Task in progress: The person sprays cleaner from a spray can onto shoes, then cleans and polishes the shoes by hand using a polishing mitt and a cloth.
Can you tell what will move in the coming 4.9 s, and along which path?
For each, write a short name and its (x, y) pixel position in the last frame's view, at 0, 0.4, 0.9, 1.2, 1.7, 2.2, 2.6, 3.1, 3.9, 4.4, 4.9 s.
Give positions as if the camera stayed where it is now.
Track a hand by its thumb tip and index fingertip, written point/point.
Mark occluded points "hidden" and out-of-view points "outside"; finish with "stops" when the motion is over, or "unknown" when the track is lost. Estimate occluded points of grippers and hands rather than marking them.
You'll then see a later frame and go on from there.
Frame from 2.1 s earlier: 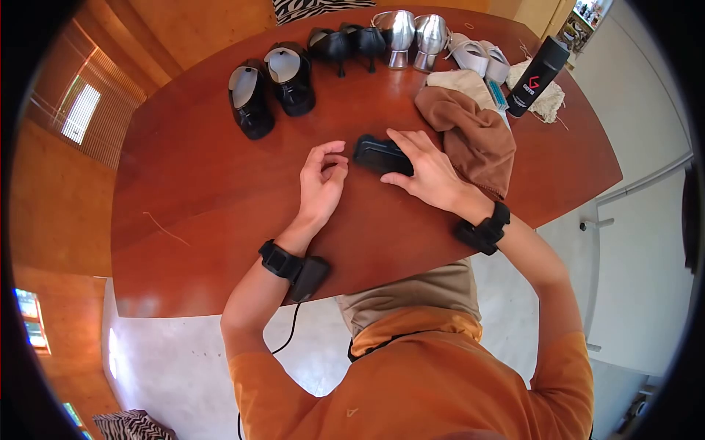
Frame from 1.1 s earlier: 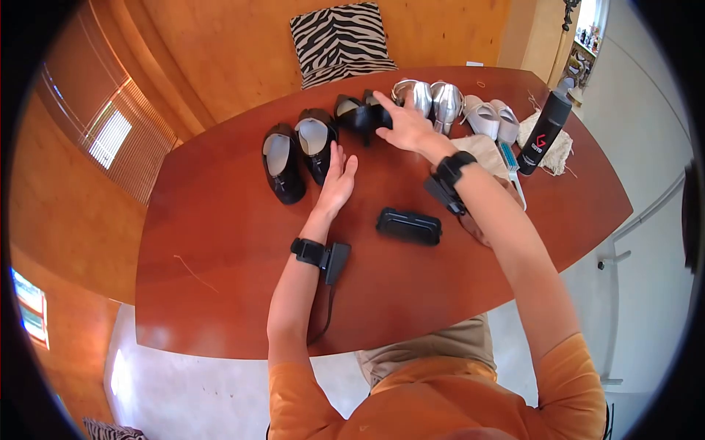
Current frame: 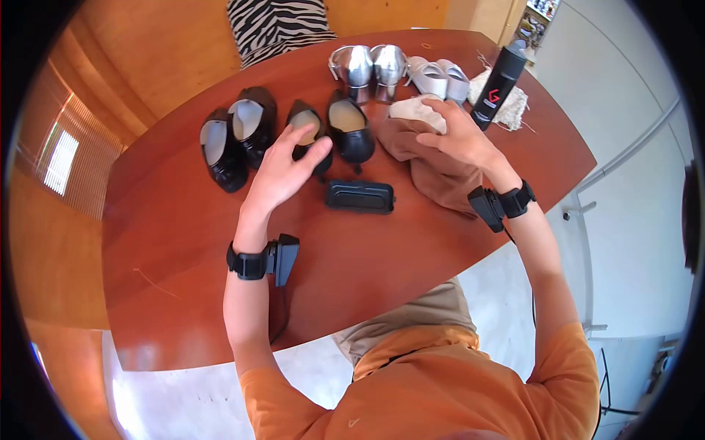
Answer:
brown cloth: (435, 159) (423, 160) (410, 152) (411, 160) (416, 138) (406, 160) (405, 162) (418, 164) (421, 154) (420, 159) (414, 157)
black pointed high-heel pump: (350, 129) (350, 129) (350, 129) (350, 129) (346, 125) (334, 128) stops
glossy black loafer: (222, 151) (222, 151) (222, 151) (222, 151) (222, 151) (206, 137) (205, 137) (206, 130) (206, 135) (204, 135) (199, 140)
left hand: (316, 148)/(306, 127) (300, 128)/(296, 123) (264, 124)/(267, 130) (272, 131)/(277, 134) (267, 128)/(268, 133) (206, 140)/(199, 135) (248, 139)/(203, 135) (238, 136)/(203, 139) (248, 136)/(203, 146) (245, 138)/(202, 144) (230, 144)/(184, 147)
right hand: (423, 137)/(426, 100) (410, 166)/(406, 130) (401, 108)/(407, 96) (392, 124)/(390, 97) (369, 148)/(347, 123) (363, 144)/(341, 108) (374, 142)/(354, 104) (406, 133)/(389, 110) (437, 118)/(439, 103) (418, 131)/(418, 103) (369, 125)/(360, 105)

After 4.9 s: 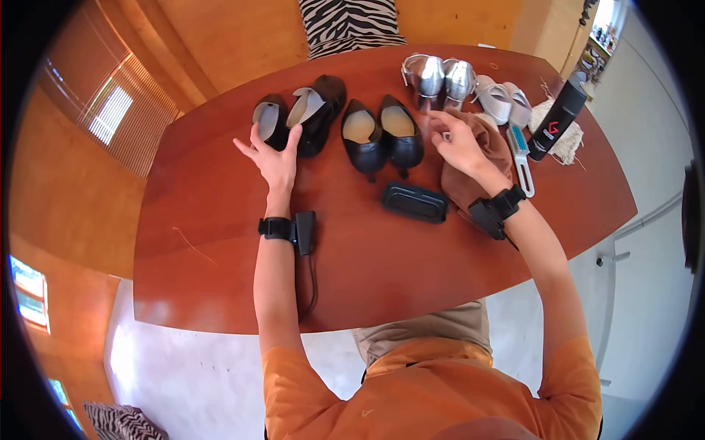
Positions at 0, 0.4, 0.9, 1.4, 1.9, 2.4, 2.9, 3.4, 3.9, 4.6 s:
brown cloth: (471, 174) (472, 173) (473, 174) (473, 175) (471, 176) (476, 174) (482, 177) (496, 175) (505, 163) (512, 171)
glossy black loafer: (270, 120) (270, 120) (266, 120) (265, 123) (265, 127) (261, 133) stops
glossy black loafer: (315, 113) (315, 113) (313, 112) (314, 112) (315, 114) (315, 114) (302, 116) stops
left hand: (300, 128)/(252, 123) (301, 117)/(250, 128) (311, 129)/(251, 131) (308, 135)/(249, 133) (284, 144)/(252, 142) (294, 131)/(244, 122) (306, 135)/(271, 139) (315, 148)/(283, 129) (396, 165)/(378, 131) (370, 159)/(392, 133)
right hand: (435, 135)/(429, 115) (443, 140)/(439, 117) (445, 141)/(441, 119) (444, 139)/(439, 117) (447, 138)/(443, 116) (451, 137)/(448, 118) (477, 160)/(481, 125) (507, 133)/(504, 112) (451, 179)/(450, 158) (510, 177)/(510, 167)

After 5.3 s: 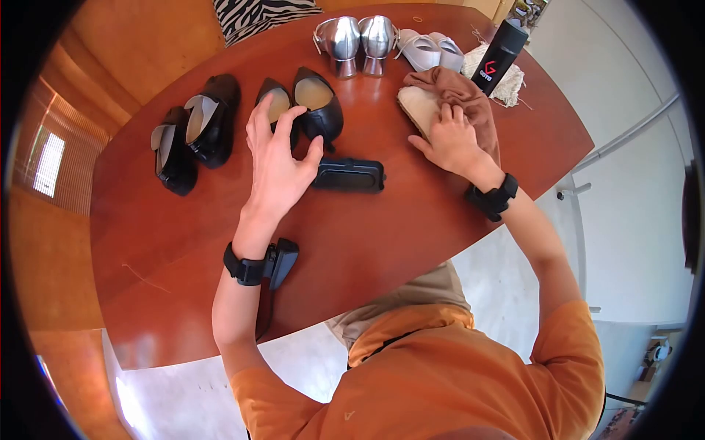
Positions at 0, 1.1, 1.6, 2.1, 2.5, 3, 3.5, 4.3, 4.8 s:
cream polishing mitt: (422, 113) (408, 112) (429, 86) (390, 99) (351, 118) (352, 103) (395, 100) (429, 93) (419, 99)
black pointed high-heel pump: (317, 104) (317, 103) (312, 101) (329, 99) (305, 113) (306, 115) (323, 111) (341, 103) (336, 105)
left hand: (309, 140)/(303, 109) (337, 127)/(293, 108) (302, 109)/(302, 107) (304, 111)/(311, 117) (298, 113)/(302, 129) (302, 111)/(313, 131) (299, 120)/(319, 123) (299, 133)/(311, 114) (317, 146)/(310, 118)
right hand: (424, 137)/(442, 118) (406, 128)/(419, 115) (456, 62)/(441, 66) (423, 72)/(411, 72) (348, 135)/(360, 111) (359, 153)/(364, 65) (407, 110)/(397, 72) (444, 95)/(438, 62) (431, 89)/(426, 65)

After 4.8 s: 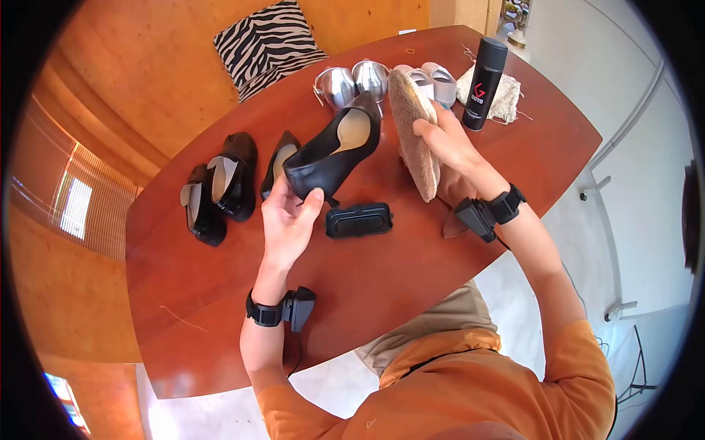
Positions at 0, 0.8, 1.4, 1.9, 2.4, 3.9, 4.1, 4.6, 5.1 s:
black rectangular shoe sponge case: (358, 220) (358, 220) (358, 220) (358, 220) (358, 220) (358, 220) (358, 220) (425, 317) (410, 316)
cream polishing mitt: (414, 132) (414, 146) (394, 127) (383, 148) (372, 155) (430, 158) (432, 170) stops
black pointed high-heel pump: (336, 152) (352, 166) (359, 186) (342, 194) hidden (321, 170) (318, 166) (311, 186) (311, 186)
left hand: (320, 191)/(313, 167) (332, 223)/(325, 167) (341, 224)/(358, 179) (337, 216)/(295, 147) (336, 192)/(295, 147) (326, 196)/(302, 187) (319, 191)/(296, 183) (338, 286)/(340, 268) (340, 269)/(340, 247)
right hand: (417, 123)/(413, 100) (397, 126)/(381, 97) (393, 140)/(350, 129) (400, 164)/(347, 158) (369, 201)/(316, 198) (402, 175)/(382, 153) (391, 199)/(359, 177) (453, 320)/(424, 294) (426, 319)/(418, 295)

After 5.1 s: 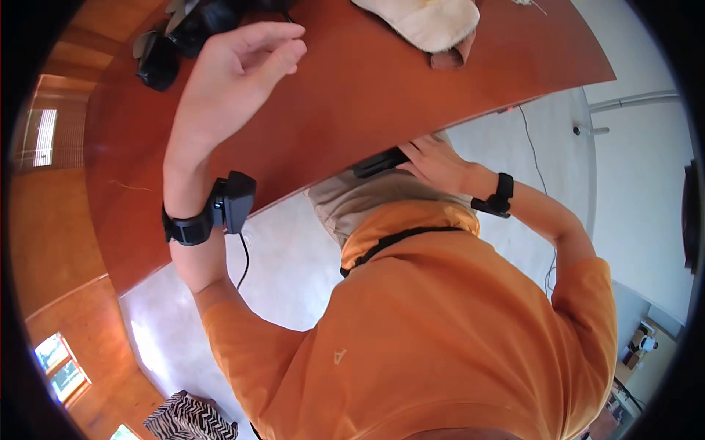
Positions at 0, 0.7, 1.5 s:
cream polishing mitt: (427, 18) (427, 18) (429, 3)
black pointed high-heel pump: (224, 11) (224, 11) outside
left hand: (296, 49)/(300, 32) (232, 31)/(193, 24) (266, 12)/(244, 12)
right hand: (401, 169)/(394, 138) (436, 170)/(430, 148) (337, 4)/outside

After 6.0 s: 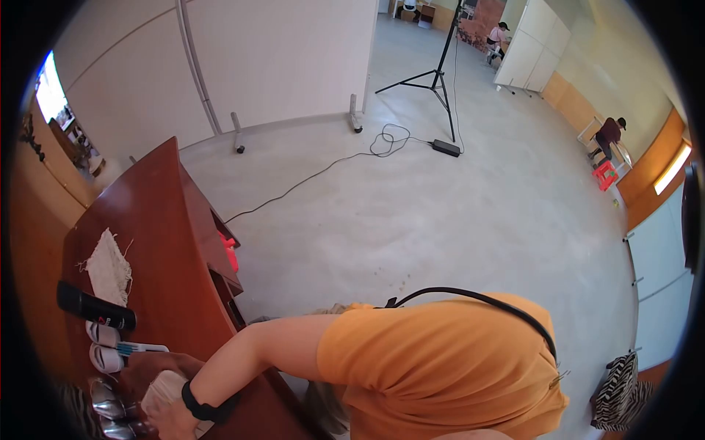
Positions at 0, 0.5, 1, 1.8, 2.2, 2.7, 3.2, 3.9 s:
cream polishing mitt: hidden hidden (182, 408) (157, 419) (183, 436) hidden hidden hidden

